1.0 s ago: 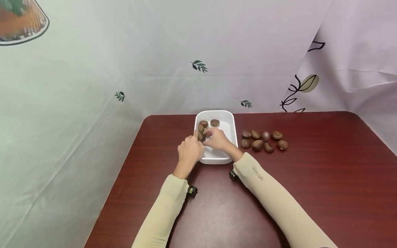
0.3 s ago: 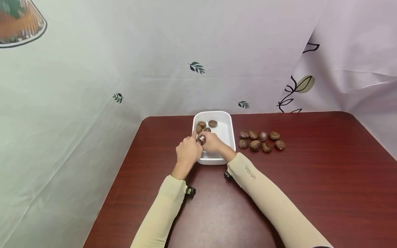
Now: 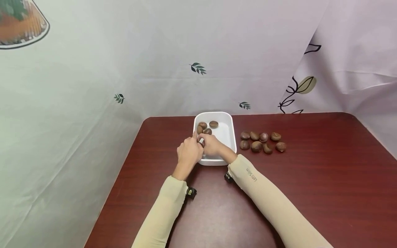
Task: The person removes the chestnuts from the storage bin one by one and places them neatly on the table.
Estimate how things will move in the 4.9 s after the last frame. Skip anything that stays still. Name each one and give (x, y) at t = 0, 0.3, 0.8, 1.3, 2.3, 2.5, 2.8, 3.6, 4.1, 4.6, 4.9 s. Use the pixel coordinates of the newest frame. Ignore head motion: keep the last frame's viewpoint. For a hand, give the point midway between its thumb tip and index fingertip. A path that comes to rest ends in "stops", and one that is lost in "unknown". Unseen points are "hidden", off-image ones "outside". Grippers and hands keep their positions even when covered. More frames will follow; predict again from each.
brown chestnut: (202, 142) (201, 142) (201, 140) (207, 131) (249, 146) (248, 150) (246, 155) (244, 158) stops
right hand: (197, 147) (196, 147) (194, 141) (203, 131) (248, 148) (247, 152) (246, 157) (242, 151) (214, 135) (206, 135) (204, 132)

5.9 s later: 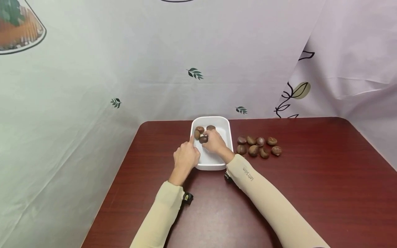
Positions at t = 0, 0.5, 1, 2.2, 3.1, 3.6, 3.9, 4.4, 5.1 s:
brown chestnut: (197, 135) (197, 135) (200, 144) (229, 140) (253, 155) (253, 160) (254, 162) (253, 163) hidden
right hand: (200, 140) (200, 144) (198, 145) (226, 141) (251, 157) (252, 163) (253, 164) (253, 162) (216, 145)

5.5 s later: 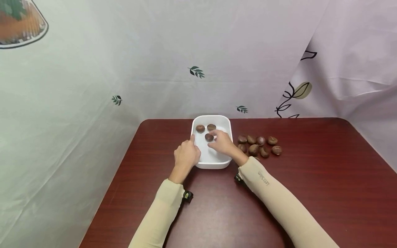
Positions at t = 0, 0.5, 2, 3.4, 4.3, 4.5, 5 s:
dark brown chestnut: (209, 137) (208, 138) (209, 139) (268, 159) (266, 162) stops
right hand: (207, 139) (205, 141) (203, 141) (267, 160) (266, 164) (265, 163) (246, 149)

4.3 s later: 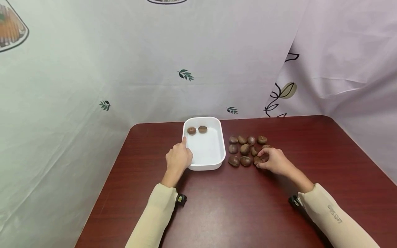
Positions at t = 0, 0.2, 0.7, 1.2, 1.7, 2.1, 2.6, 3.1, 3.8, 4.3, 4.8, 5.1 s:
brown chestnut: (203, 129) (203, 129) (203, 129) (203, 129) (203, 129) (200, 131) (198, 137) (197, 137) (247, 150) (268, 158) stops
right hand: (257, 163) (257, 162) (238, 149) (204, 137) (199, 130) (196, 132) (194, 139) (193, 140) (246, 152) (268, 160) stops

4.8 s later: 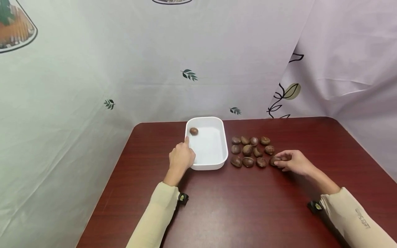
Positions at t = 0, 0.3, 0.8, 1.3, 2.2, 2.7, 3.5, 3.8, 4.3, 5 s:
brown chestnut: (194, 131) (194, 131) (194, 131) (194, 131) (194, 131) (194, 131) (190, 131) (190, 134) (189, 140) (200, 132)
right hand: (274, 162) (271, 161) (275, 161) (280, 152) (200, 133) (194, 129) (190, 135) (189, 137) (187, 143) (196, 137)

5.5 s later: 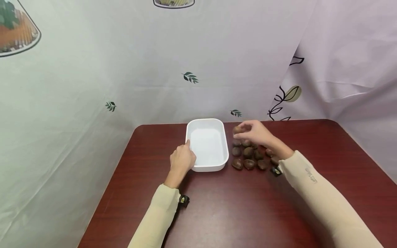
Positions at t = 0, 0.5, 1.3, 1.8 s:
brown chestnut: (238, 130) (279, 146) (289, 158) (288, 157)
right hand: (234, 133) (277, 151) (288, 164) (288, 162)

